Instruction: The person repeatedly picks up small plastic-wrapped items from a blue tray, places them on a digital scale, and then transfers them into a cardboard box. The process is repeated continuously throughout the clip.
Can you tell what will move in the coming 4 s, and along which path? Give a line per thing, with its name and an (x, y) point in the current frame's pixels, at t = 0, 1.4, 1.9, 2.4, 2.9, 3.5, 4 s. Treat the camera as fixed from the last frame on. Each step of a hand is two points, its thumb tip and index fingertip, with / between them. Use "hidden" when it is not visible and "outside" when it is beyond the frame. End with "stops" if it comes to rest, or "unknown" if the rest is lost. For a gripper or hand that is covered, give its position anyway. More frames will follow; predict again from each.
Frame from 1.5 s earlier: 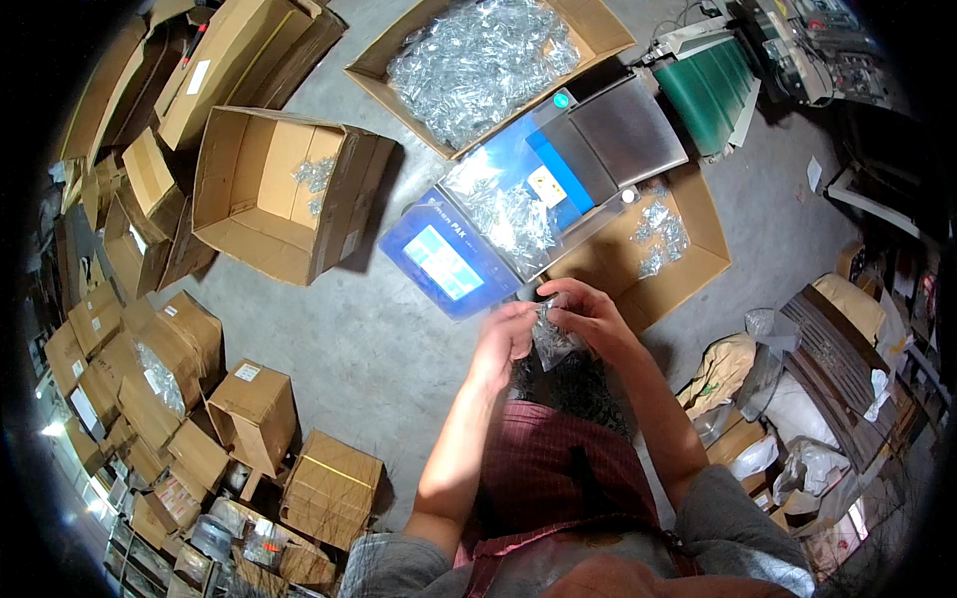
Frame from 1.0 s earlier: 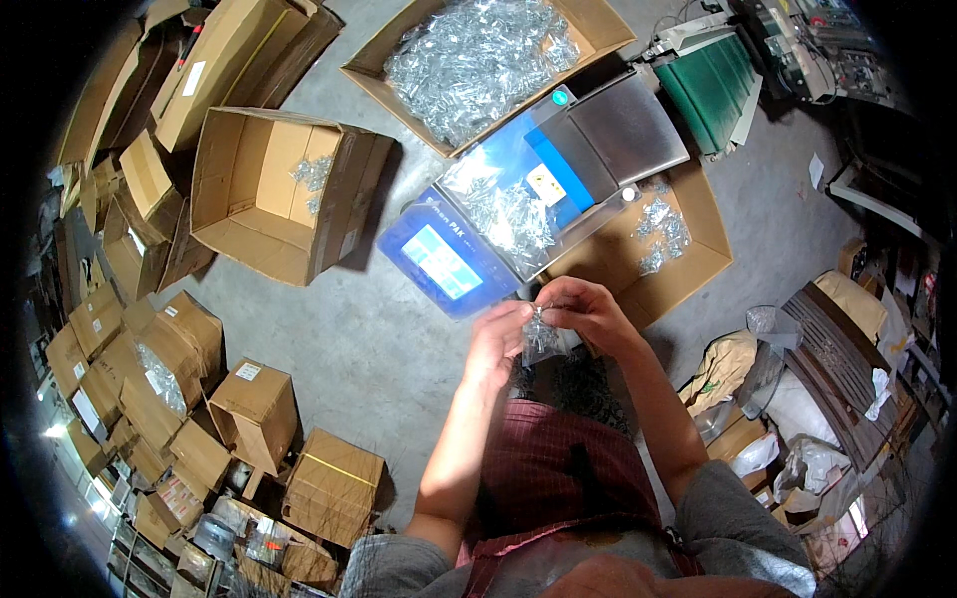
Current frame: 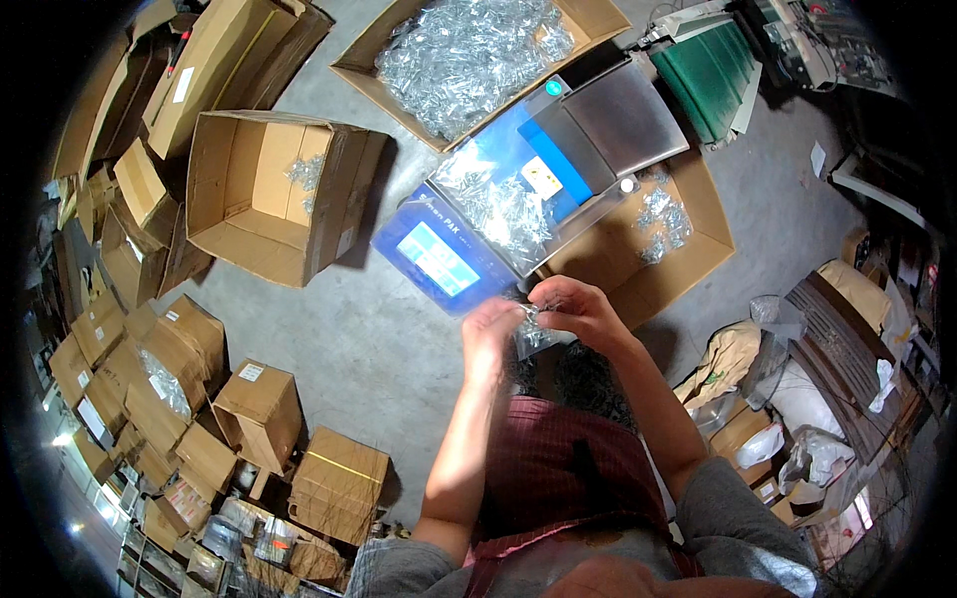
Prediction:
small clear bag of metal parts: (538, 329) (542, 336) (557, 322) (567, 327) (578, 161) (571, 160) (571, 160)
left hand: (520, 307)/(521, 311) (519, 309)/(529, 326) (519, 297)/(518, 295) (304, 282)/(316, 277) (490, 320)/(498, 322) (417, 111)/(414, 129) (496, 122)/(496, 110)
right hand: (543, 320)/(536, 300) (533, 317)/(542, 307) (546, 318)/(545, 303) (578, 319)/(578, 313) (620, 184)/(621, 172) (598, 206)/(595, 197) (597, 191)/(584, 183)

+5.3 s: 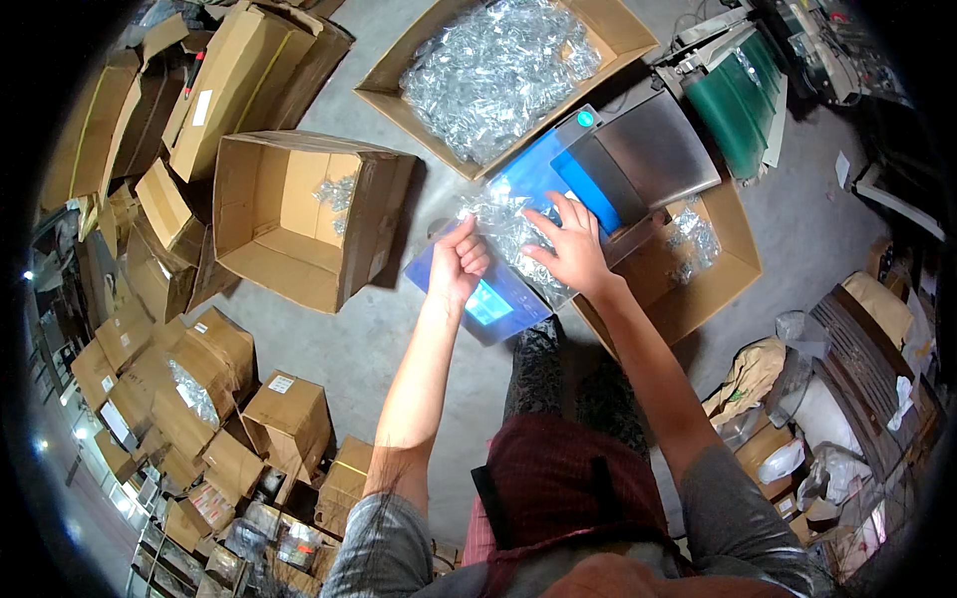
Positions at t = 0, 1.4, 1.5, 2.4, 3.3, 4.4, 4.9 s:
small clear bag of metal parts: hidden hidden hidden hidden hidden (605, 287) (660, 249)
left hand: (467, 218)/(461, 236) (477, 260)/(484, 255) (473, 263)/(480, 256) (459, 272)/(469, 269) (588, 357)/(592, 352) (622, 347)/(625, 345) (610, 350)/(612, 348)
right hand: (534, 244)/(534, 215) (654, 232)/(653, 217) (656, 236)/(655, 220) (648, 234)/(652, 227) (659, 282)/(665, 272) (606, 290)/(608, 287) (656, 257)/(652, 237)

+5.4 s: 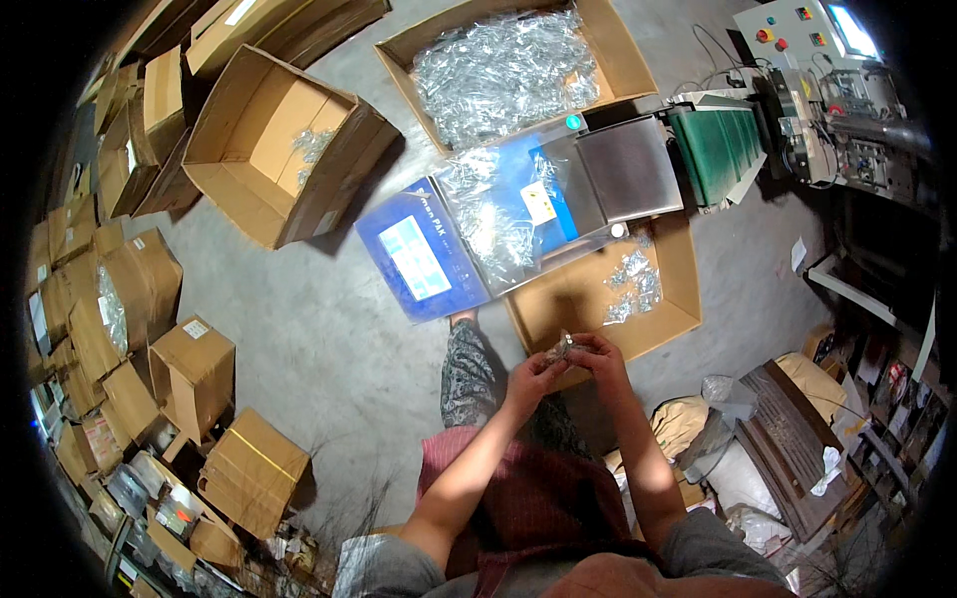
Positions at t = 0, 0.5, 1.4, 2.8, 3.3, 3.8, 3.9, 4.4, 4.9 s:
small clear bag of metal parts: (559, 350) (562, 382) (555, 193) hidden hidden hidden hidden hidden hidden
small clear bag of metal parts: hidden hidden hidden (570, 292) (532, 332) (514, 356) (507, 355) (500, 352) (489, 352)
left hand: (568, 367)/(564, 362) (557, 392)/(556, 386) (520, 375)/(530, 374) (513, 374)/(521, 372) (498, 336)/(501, 326) (498, 350)/(497, 350) (501, 355)/(499, 354) (481, 345)/(485, 337) (466, 340)/(469, 340)
right hand: (574, 352)/(572, 339) (574, 394)/(570, 382) (615, 260)/(614, 253) (577, 278)/(570, 278) (561, 314)/(549, 316) (528, 344)/(523, 336) (515, 348)/(512, 340) (506, 334)/(504, 326) (502, 339)/(498, 331)

